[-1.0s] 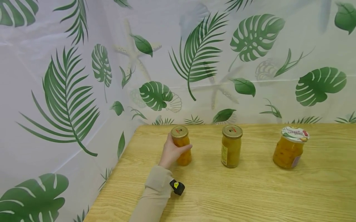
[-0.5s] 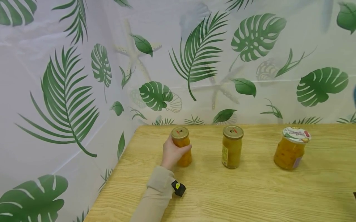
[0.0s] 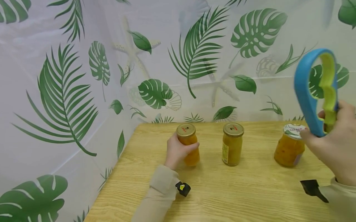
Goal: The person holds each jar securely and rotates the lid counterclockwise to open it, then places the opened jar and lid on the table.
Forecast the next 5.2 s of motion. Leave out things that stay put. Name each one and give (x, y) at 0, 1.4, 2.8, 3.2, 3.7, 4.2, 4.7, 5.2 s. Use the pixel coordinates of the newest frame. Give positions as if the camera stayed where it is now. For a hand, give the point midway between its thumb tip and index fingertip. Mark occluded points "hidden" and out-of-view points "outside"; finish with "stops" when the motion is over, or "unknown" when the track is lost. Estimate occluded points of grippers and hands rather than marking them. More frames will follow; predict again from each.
slim glass jar of orange fruit: (190, 147) (220, 173) (224, 176) (224, 177) (225, 178) (227, 183) (228, 188) (230, 194)
gold metal jar lid: (186, 129) (222, 151) (226, 155) (226, 155) (227, 156) (229, 161) (230, 165) (231, 170)
blue and green jar opener: (317, 93) (219, 150) (220, 155) (219, 154) (220, 155) (222, 160) (224, 165) (225, 172)
left hand: (198, 136) (232, 155) (235, 160) (235, 161) (236, 163) (238, 166) (240, 169) (240, 176)
right hand: (304, 118) (240, 147) (241, 154) (244, 157) (244, 158) (246, 158) (247, 160) (248, 163)

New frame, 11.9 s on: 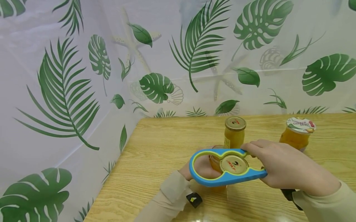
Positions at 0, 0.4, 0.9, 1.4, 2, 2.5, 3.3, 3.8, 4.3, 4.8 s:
slim glass jar of orange fruit: (218, 171) (206, 156) (191, 145) (186, 142) (186, 135) stops
gold metal jar lid: (234, 164) (233, 165) (232, 164) (221, 162) (201, 155) (191, 161) (183, 169) stops
blue and green jar opener: (228, 166) (228, 167) (226, 166) (215, 163) (197, 154) (196, 159) (189, 174) (190, 177) stops
left hand: (230, 156) (212, 143) (200, 136) (194, 133) (190, 128) (179, 125) stops
right hand: (250, 159) (249, 159) (248, 158) (236, 156) (216, 158) (202, 173) (191, 184) (194, 181) (190, 182) (193, 181)

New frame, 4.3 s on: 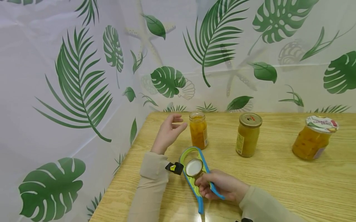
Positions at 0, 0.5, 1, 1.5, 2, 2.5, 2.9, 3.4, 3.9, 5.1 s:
gold metal jar lid: (194, 168) (196, 167) (202, 171) (202, 171) (202, 171) (202, 171) (202, 171) (202, 171) (202, 171) hidden
blue and green jar opener: (199, 176) (199, 175) (199, 175) (199, 170) (199, 148) (229, 128) (258, 111) (270, 100) (260, 103) (251, 123)
slim glass jar of yellow fruit: (248, 136) (248, 136) (248, 136) (248, 136) (248, 136) (248, 136) (248, 136) (248, 136) (251, 140) (249, 152)
gold metal jar lid: (251, 120) (251, 120) (251, 120) (251, 120) (251, 120) (251, 120) (251, 120) (251, 120) (250, 122) (247, 131)
left hand: (190, 119) (190, 119) (191, 119) (190, 118) (182, 112) (196, 116) (220, 122) (244, 124) (253, 126) (253, 135)
right hand: (202, 179) (205, 177) (207, 176) (205, 171) (216, 155) (237, 135) (259, 119) (275, 117) (272, 120) (272, 132)

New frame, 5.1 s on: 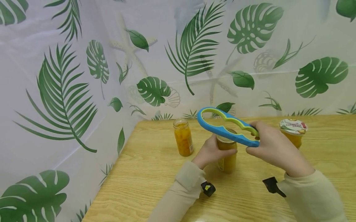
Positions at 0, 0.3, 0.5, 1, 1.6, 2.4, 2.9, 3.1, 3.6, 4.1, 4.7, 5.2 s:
blue and green jar opener: (229, 127) (226, 132) (226, 133) (225, 135) (224, 137) (224, 137) (223, 137) (223, 137) (223, 136) (223, 136) (226, 139) (227, 144)
slim glass jar of yellow fruit: (227, 155) (226, 155) (227, 155) (227, 156) (226, 156) (225, 157) (224, 157) (225, 157) (225, 157) (225, 158) (226, 161) (226, 166)
gold metal jar lid: (226, 135) (227, 135) (227, 135) (228, 137) (228, 137) (227, 136) (227, 137) (227, 137) (226, 137) (227, 136) (228, 139) (230, 143)
right hand: (248, 135) (246, 138) (245, 139) (244, 140) (244, 139) (244, 140) (249, 146) (249, 146) stops

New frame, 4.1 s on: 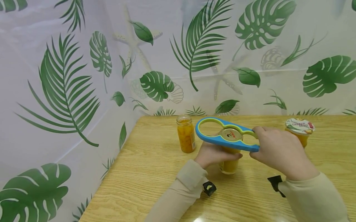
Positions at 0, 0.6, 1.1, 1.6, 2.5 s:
blue and green jar opener: (228, 134) (230, 138) (231, 142) (233, 146) (234, 145)
slim glass jar of yellow fruit: (230, 157) (231, 160) (231, 166) (232, 170) (232, 169)
gold metal jar lid: (231, 134) (233, 138) (235, 142) (236, 146) (237, 144)
left hand: (239, 142) (241, 147) (242, 152) (243, 154) (244, 155)

